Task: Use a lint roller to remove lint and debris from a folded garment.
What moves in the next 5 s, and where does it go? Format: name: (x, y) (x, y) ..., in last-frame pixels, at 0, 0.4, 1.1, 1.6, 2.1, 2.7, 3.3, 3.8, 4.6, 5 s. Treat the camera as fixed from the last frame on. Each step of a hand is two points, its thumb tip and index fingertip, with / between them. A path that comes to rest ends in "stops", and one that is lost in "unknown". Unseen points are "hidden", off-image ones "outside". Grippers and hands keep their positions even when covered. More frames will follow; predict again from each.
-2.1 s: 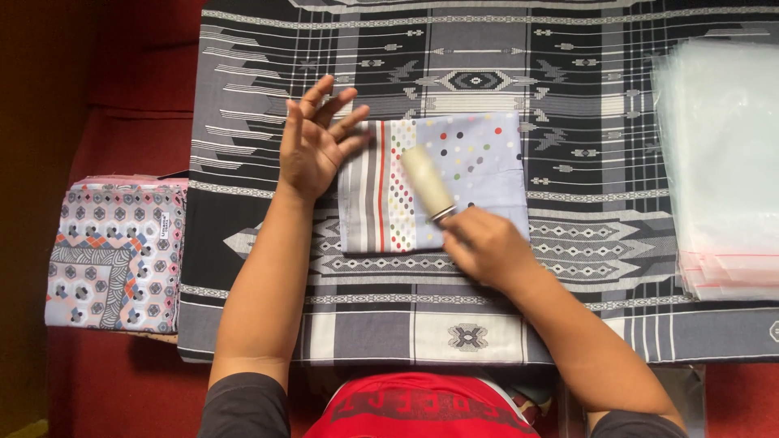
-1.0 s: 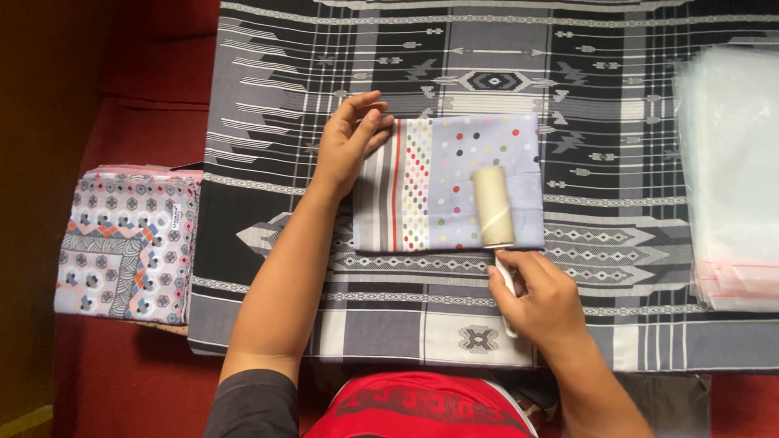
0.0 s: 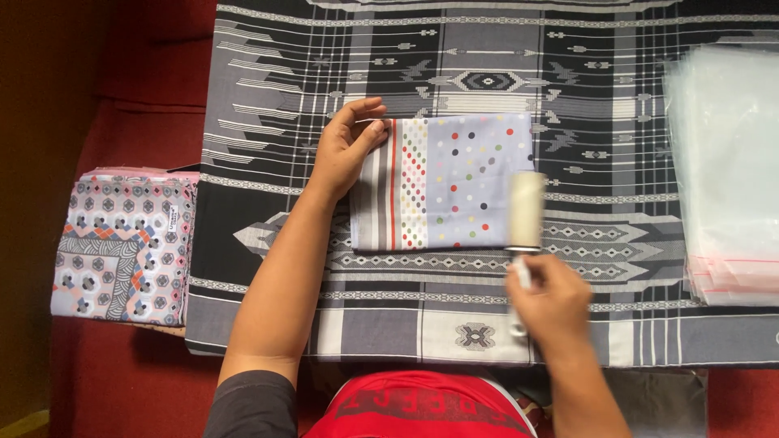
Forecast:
lint roller with white handle: (525, 220) (487, 238) (404, 251) (472, 223) (421, 231) (449, 247) (411, 223) (508, 195) (536, 200) (532, 195)
left hand: (379, 124)/(379, 100) (382, 125)/(381, 101) (357, 110)/(365, 93) (356, 108)/(365, 92) (356, 108)/(366, 94) (357, 110)/(365, 94) (356, 107)/(366, 93) (361, 111)/(368, 93) (366, 114)/(369, 95) (403, 146)/(403, 122)
right hand: (511, 269)/(520, 266) (488, 284)/(492, 281) (418, 294)/(416, 288) (464, 272)/(469, 268) (438, 275)/(437, 267) (465, 293)/(464, 285) (418, 275)/(416, 265) (503, 246)/(508, 240) (530, 251)/(538, 244) (528, 248)/(535, 238)

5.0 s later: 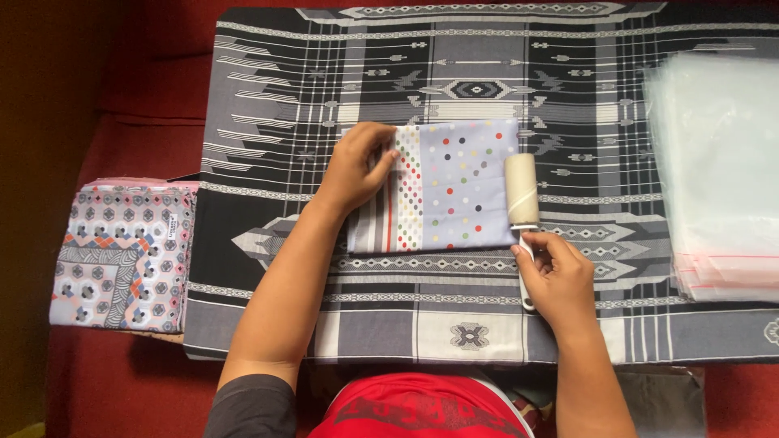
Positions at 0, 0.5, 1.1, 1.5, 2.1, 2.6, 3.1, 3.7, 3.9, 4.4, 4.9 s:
lint roller with white handle: (522, 198) (559, 168) (550, 169) (550, 169) (550, 169) (550, 169) (550, 169) (542, 163) (544, 150) (486, 166) (492, 194)
folded lavender polka-dot and striped garment: (435, 187) (435, 187) (435, 187) (440, 189) (438, 192) (499, 132) (451, 180) (444, 181) stops
left hand: (396, 153)/(396, 130) (403, 165)/(407, 148) (402, 165)/(405, 152) (376, 154)/(389, 124) (377, 152)/(374, 144) (406, 91)/(408, 92) (387, 127)/(402, 126) (401, 127)/(395, 116) (400, 124)/(395, 117) (394, 122)/(387, 104) (494, 297)/(517, 258)
right hand: (520, 250)/(526, 240) (561, 216)/(569, 207) (485, 232)/(486, 228) (493, 156)/(479, 113) (498, 157)/(492, 140) (475, 238)/(460, 222) (393, 264)/(398, 256) (550, 213)/(559, 205) (576, 191)/(583, 180) (523, 176)/(522, 168) (529, 198)/(529, 191)

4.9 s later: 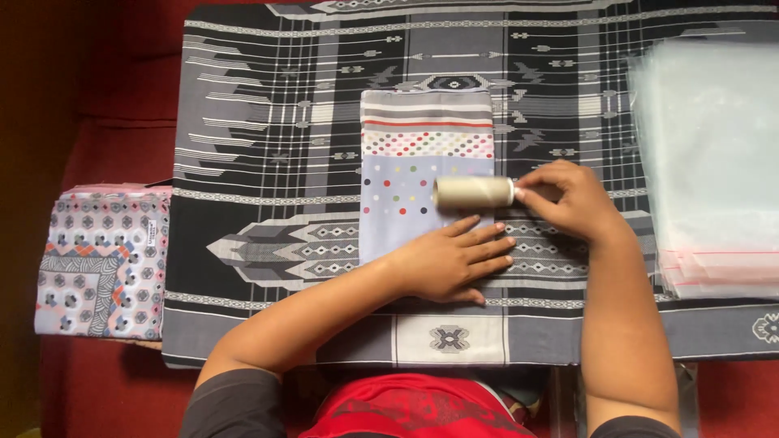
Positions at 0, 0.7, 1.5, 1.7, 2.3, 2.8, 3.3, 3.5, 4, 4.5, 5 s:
lint roller with white handle: (482, 192) (491, 143) (489, 176) (486, 175) (487, 160) (471, 181) (471, 161) (467, 194) (466, 183) (465, 186) (466, 177)
left hand: (485, 298)/(508, 258) (488, 299)/(512, 259) (499, 278)/(519, 242) (498, 270)/(517, 241) (488, 301)/(514, 262) stops
right hand: (521, 195)/(520, 187) (523, 164)/(526, 157) (524, 190)/(522, 183) (521, 188)/(520, 181) (522, 187)/(528, 165) (517, 196)/(516, 179) (515, 188)/(516, 171) (511, 206)/(509, 189) (514, 203)/(515, 184) (512, 202)/(513, 184) (511, 197)/(516, 181)

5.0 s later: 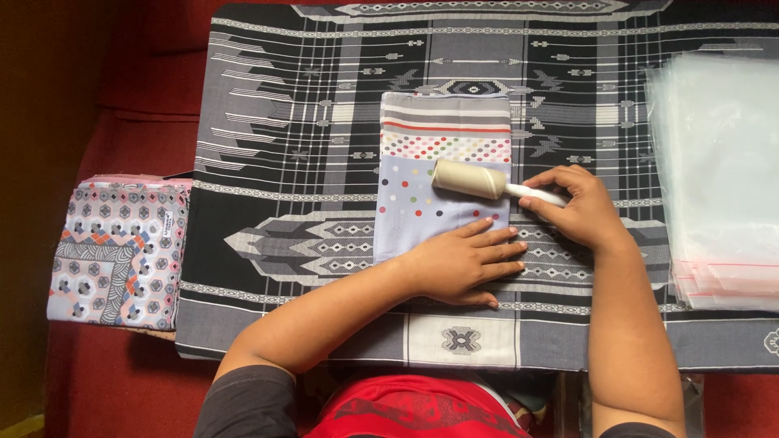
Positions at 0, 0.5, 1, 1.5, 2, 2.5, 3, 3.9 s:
lint roller with white handle: (478, 181) (479, 173) (480, 171) (481, 170) (487, 154) (493, 147) (482, 191) (479, 183)
right hand: (523, 203)/(528, 187) (522, 201)/(528, 184) (523, 199)/(530, 182) (525, 198)/(530, 182) (525, 187)/(533, 174) (532, 178)/(541, 167) (531, 209)/(535, 193) (522, 200)/(526, 186)

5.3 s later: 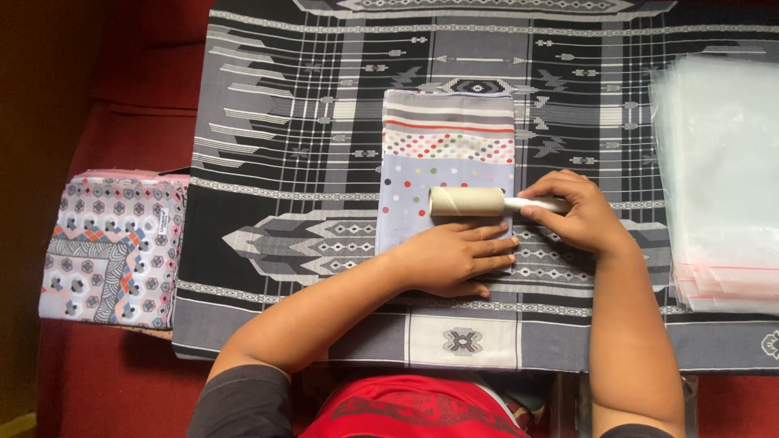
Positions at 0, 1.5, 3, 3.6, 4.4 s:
lint roller with white handle: (476, 202) (475, 189) (477, 183) (478, 177) (479, 170)
right hand: (520, 211)/(522, 198) (518, 202)/(522, 188) (518, 199)/(522, 185) (518, 197)/(521, 183) (518, 194)/(523, 178)

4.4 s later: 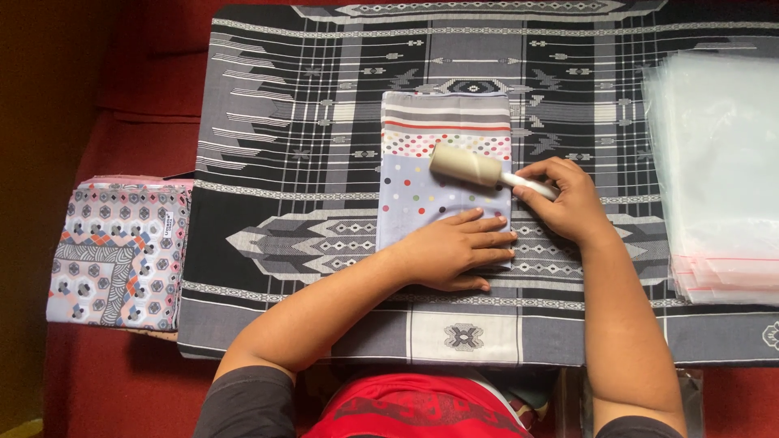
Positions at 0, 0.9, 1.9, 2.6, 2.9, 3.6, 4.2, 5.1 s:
lint roller with white handle: (475, 168) (475, 171) (475, 171) (476, 166) (483, 147) (496, 188) (505, 154) (500, 187)
right hand: (514, 191)/(518, 175) (514, 192)/(518, 176) (515, 192)/(520, 176) (517, 192)/(521, 176) (520, 180)/(527, 165) (543, 200)/(542, 186) (548, 177)/(549, 166) (548, 199)/(545, 186)

